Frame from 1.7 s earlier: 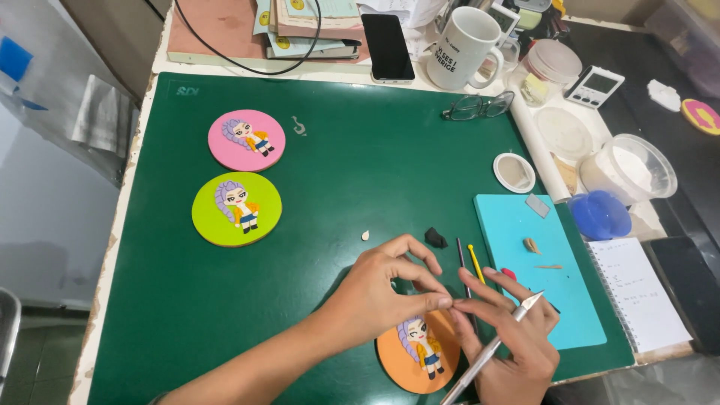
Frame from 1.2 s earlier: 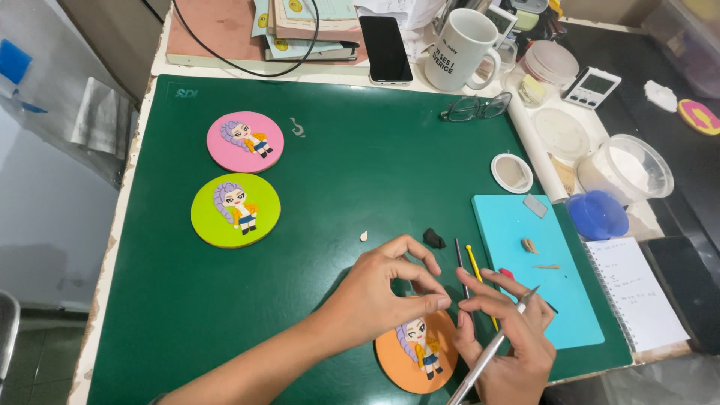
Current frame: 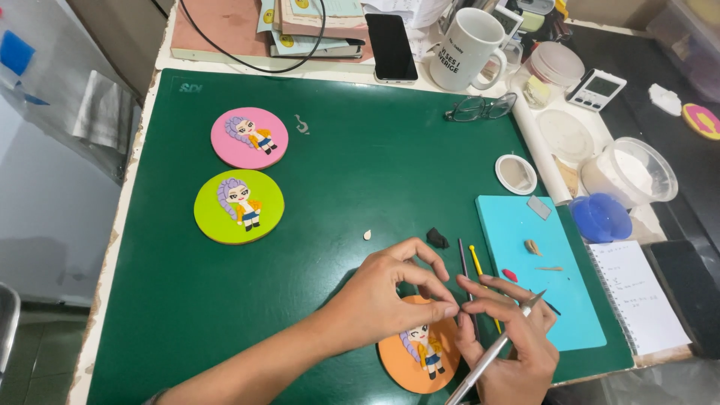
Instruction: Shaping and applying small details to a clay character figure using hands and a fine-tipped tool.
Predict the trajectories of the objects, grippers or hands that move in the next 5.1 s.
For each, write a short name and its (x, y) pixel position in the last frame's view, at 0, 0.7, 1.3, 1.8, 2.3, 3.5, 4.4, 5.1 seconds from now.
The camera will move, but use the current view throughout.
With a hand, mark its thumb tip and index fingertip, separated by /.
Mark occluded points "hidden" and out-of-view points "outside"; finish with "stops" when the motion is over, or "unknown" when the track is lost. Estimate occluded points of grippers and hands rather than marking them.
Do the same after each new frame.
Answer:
silver craft knife: (495, 349) (503, 349) (508, 347) (509, 346) (511, 346) (512, 346) (475, 358) (469, 358)
tiny black clay piece: (458, 308) (457, 301) (454, 296) (454, 291) (453, 287) (446, 281) hidden hidden
left hand: (454, 307)/(453, 310) (454, 301)/(450, 304) (457, 294)/(436, 303) (451, 287)/(439, 297) (451, 280)/(438, 295) (444, 267)/(430, 287) (410, 239)/(407, 252) (413, 245)/(409, 258)
right hand: (463, 307)/(466, 308) (474, 309)/(469, 315) (479, 304)/(476, 303) (508, 298)/(481, 283) (521, 313)/(479, 287) (521, 314)/(482, 284) (449, 360)/(428, 345) (450, 346)/(420, 335)

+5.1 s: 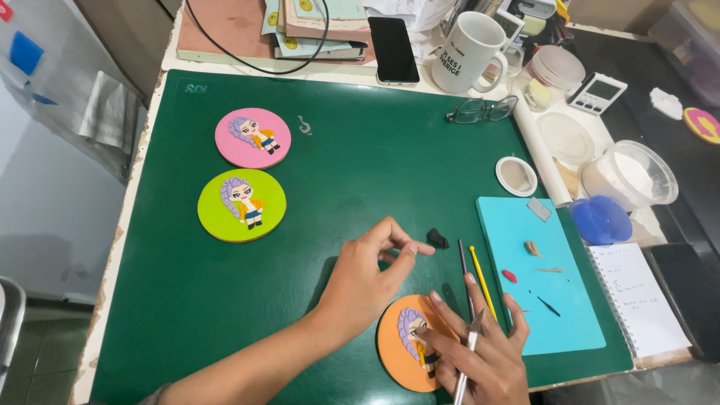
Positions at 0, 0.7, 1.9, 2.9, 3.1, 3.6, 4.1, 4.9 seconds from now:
silver craft knife: (468, 358) (468, 356) (477, 357) (511, 325) (514, 322) (494, 352) stops
yellow sculpting tool: (484, 286) (484, 286) (484, 286) (483, 279) (493, 278) (484, 337) stops
left hand: (413, 245)/(410, 258) (413, 250)/(410, 260) (420, 254)/(416, 263) (433, 291)/(445, 250) (431, 379)/(442, 273) (410, 402)/(440, 290) stops
right hand: (449, 346)/(419, 335) (449, 340)/(419, 340) (454, 353)/(430, 343) (492, 306)/(496, 300) (498, 303)/(503, 305) (465, 336)/(456, 335) stops

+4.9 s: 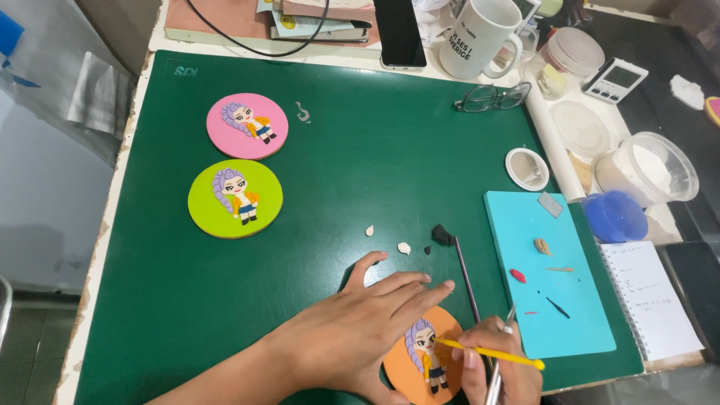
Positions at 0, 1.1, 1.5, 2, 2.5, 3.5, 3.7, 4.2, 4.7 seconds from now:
silver craft knife: (499, 362) (535, 361) (525, 328) (481, 333) (480, 336) (483, 338) (484, 339) (489, 350) (488, 356)
yellow sculpting tool: (491, 352) (528, 306) (511, 280) stops
small white clay piece: (404, 247) (404, 247) (404, 247) (429, 279) (434, 291) stops
left hand: outside/(444, 291) outside/(446, 289) (383, 253)/(391, 225) (429, 285)/(423, 283) (436, 299)/(425, 295) stops
right hand: (468, 344)/(461, 343) (512, 301)/(504, 316) (498, 293)/(495, 282) (441, 297)/(446, 288) (445, 297)/(445, 297) (456, 300)/(456, 304) (453, 301)/(456, 307) (453, 323)/(450, 332) (451, 336)/(446, 346)

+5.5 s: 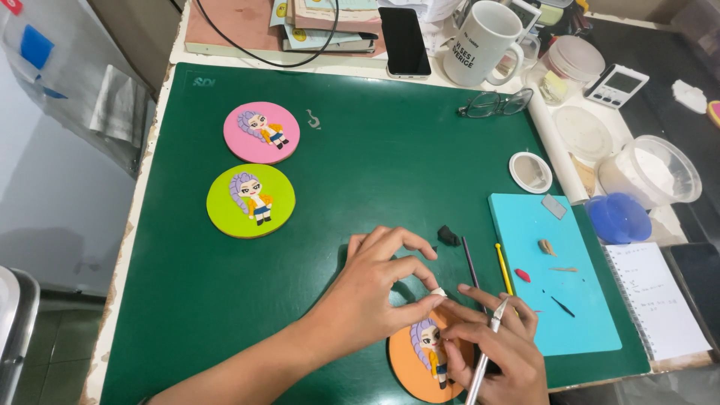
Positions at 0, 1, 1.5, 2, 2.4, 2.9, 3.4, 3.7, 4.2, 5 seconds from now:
right hand: (452, 333)/(447, 343) (439, 335)/(438, 337) (447, 335)/(441, 343) (439, 338)/(448, 343) (455, 330)/(446, 346) (450, 333)/(442, 345) (448, 333)/(440, 345) (451, 334)/(444, 346) (450, 333)/(444, 343) (457, 310)/(454, 310)

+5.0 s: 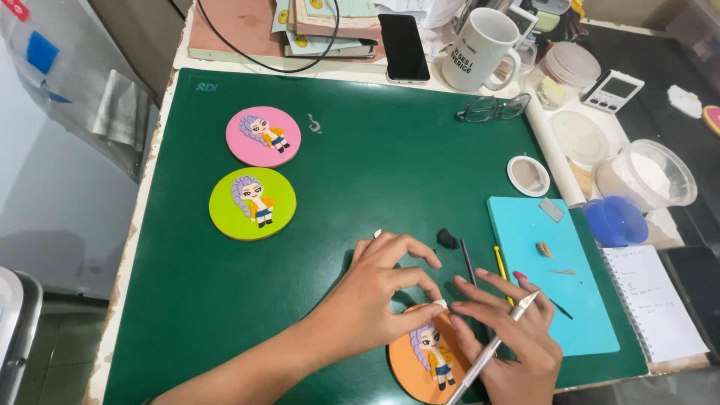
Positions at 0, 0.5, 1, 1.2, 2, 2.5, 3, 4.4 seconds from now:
small white clay piece: (441, 304) (442, 308) (441, 310) (441, 309) (437, 301) (433, 292) (429, 286) (425, 282)
left hand: (443, 311)/(433, 306) (443, 316)/(434, 312) (443, 318)/(432, 314) (442, 318)/(433, 314) (440, 308)/(429, 304) (435, 300)/(425, 296) (431, 293)/(419, 290) (428, 287)/(419, 287)
right hand: (456, 312)/(453, 311) (457, 310)/(453, 312) (460, 311)/(458, 313) (462, 310)/(457, 312) (456, 313)/(455, 319) (452, 318)/(453, 328) (453, 329)/(448, 339) (441, 336)/(438, 344)

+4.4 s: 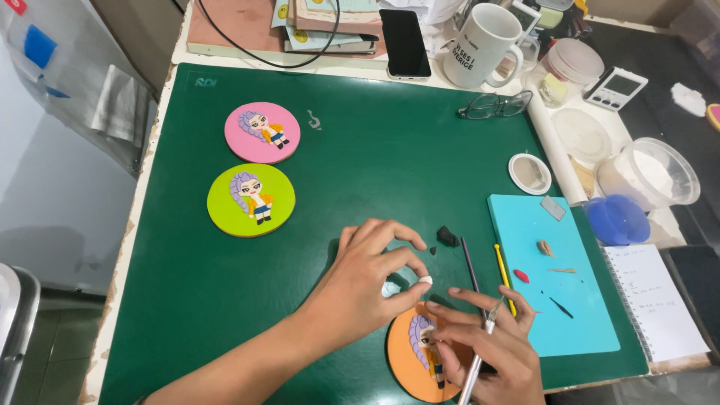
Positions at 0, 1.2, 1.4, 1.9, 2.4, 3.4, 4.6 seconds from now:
right hand: (441, 334)/(438, 343) (437, 344)/(437, 346) (438, 339)/(436, 343) (437, 343)/(429, 343) (432, 339)/(432, 344) (433, 339)/(432, 346) (467, 330)/(450, 335)

